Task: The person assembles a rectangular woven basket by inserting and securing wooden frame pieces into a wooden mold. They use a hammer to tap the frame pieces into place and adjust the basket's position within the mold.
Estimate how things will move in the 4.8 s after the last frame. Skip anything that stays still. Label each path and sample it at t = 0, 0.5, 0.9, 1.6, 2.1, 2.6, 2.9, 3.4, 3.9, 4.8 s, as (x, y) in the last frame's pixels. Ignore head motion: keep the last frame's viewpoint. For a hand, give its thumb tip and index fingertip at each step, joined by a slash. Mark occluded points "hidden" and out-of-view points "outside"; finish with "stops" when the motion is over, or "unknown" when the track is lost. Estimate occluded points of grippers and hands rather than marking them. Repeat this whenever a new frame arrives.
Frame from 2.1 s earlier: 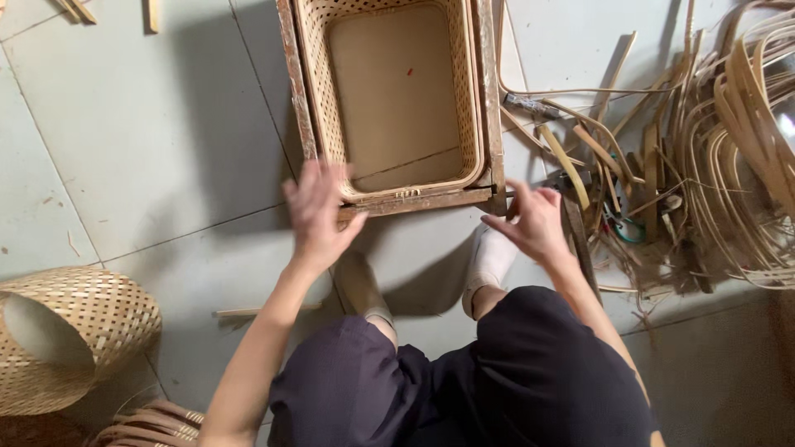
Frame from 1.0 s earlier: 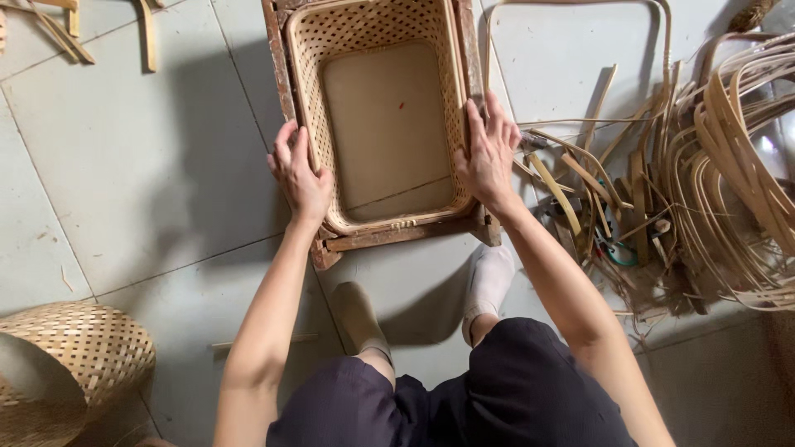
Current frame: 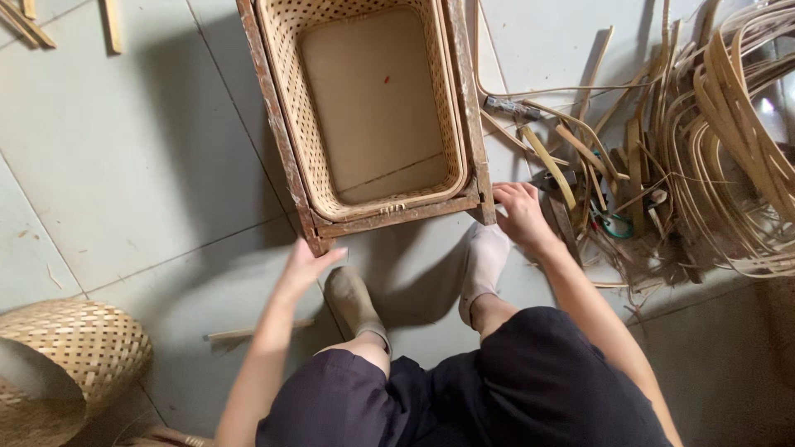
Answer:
rectangular woven basket: (365, 97) (365, 97) (365, 97) (364, 93) (360, 99) (371, 91) (362, 86) (383, 18) (396, 20) (320, 98)
rectangular wooden mold: (369, 107) (369, 106) (374, 100) (374, 123) stops
left hand: (342, 249)/(329, 223) (340, 241)/(321, 215) (337, 238)/(292, 193) (312, 170)/(288, 132) (305, 165)/(297, 131) (299, 150)/(276, 101) (276, 139)/(250, 83) (240, 131)/(244, 78) (335, 189)/(308, 129) (260, 263)/(223, 197)
right hand: (494, 212)/(489, 200) (472, 219)/(492, 182) (474, 220)/(495, 163) (460, 126)/(459, 62) (458, 126)/(451, 61) (472, 112)/(471, 42) (490, 99)/(490, 8) (570, 58)/outside (539, 134)/(548, 65) (504, 37)/(508, 14)

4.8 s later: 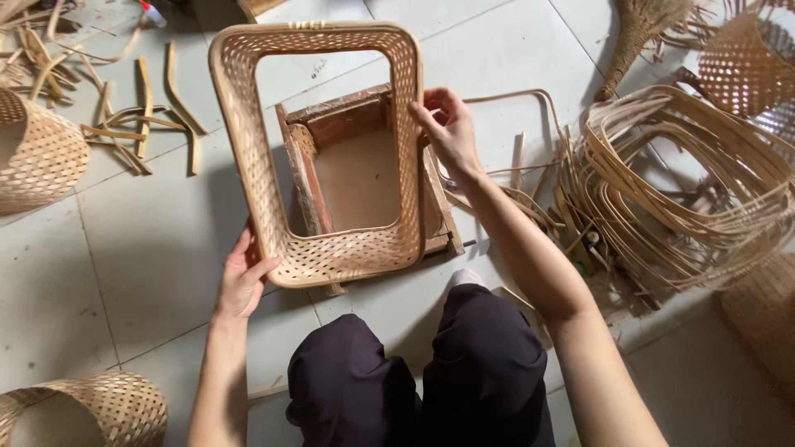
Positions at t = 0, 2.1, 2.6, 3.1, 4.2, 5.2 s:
left hand: (279, 263)/(260, 218) (343, 220)/(359, 200) (329, 216)/(345, 200) (344, 212)/(360, 199) (355, 292)/(328, 271) (360, 297)/(336, 264)

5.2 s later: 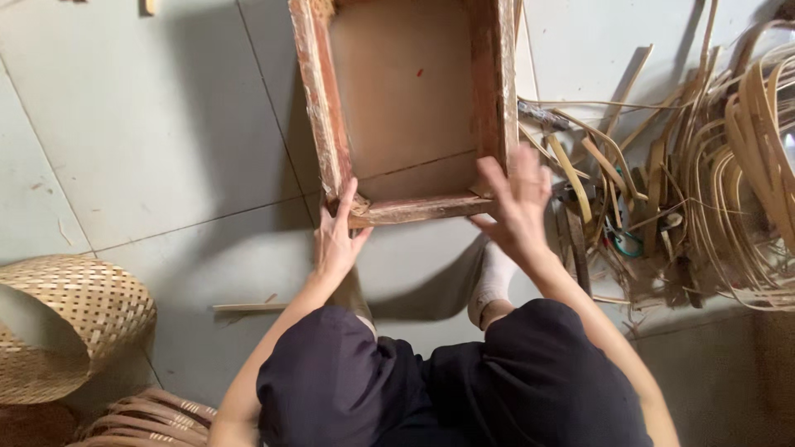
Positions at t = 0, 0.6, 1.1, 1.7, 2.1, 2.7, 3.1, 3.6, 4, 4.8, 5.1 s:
rectangular wooden mold: (410, 97) (392, 95) (409, 106) (383, 103) (400, 112) (415, 117) (414, 111) (414, 137) (415, 136) (395, 113) (408, 142)
small bamboo scraps: hidden (345, 115) (345, 115) (345, 115) (345, 115) (362, 105) (368, 101) (604, 81) (649, 77) stops
left hand: (370, 229)/(347, 188) (342, 228)/(328, 207) (367, 250)/(362, 225) (328, 236)/(320, 213) (360, 253)/(354, 229) (369, 263)/(366, 236) (370, 263)/(363, 236) (372, 261)/(364, 233) (373, 259)/(358, 213) (357, 255)/(356, 240) (361, 283)/(360, 279)
right hand: (478, 217)/(483, 167) (466, 213)/(469, 185) (497, 236)/(491, 208) (455, 236)/(453, 209) (481, 237)/(477, 211) (372, 128)/(356, 120) (373, 117)/(375, 116) (540, 152)/(534, 140) (491, 250)/(487, 212) (486, 236)/(512, 179) (500, 267)/(507, 221)

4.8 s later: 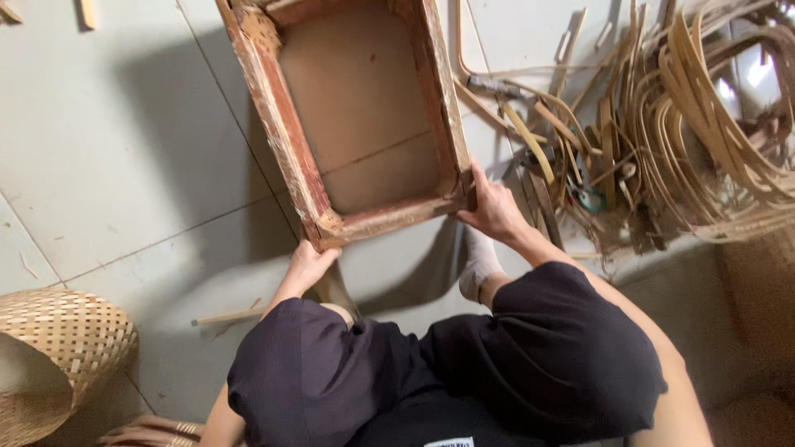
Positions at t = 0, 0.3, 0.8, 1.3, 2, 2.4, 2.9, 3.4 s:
rectangular wooden mold: (356, 109) (373, 136) (402, 175) (402, 168) (394, 160) (396, 179) (389, 158) (394, 163)
left hand: (340, 253)/(338, 239) (348, 280)/(348, 277) (295, 139)/(270, 106) (282, 32)/(274, 28) (284, 30)/(263, 22) (394, 59)/(390, 45) (415, 36)/(410, 23) (375, 17)/outside
right hand: (460, 215)/(476, 157) (476, 242)/(476, 197) (447, 104)/(441, 79) (375, 66)/(355, 40) (373, 52)/(345, 26) (428, 82)/(451, 9) (442, 69)/(460, 4) (431, 54)/(449, 6)

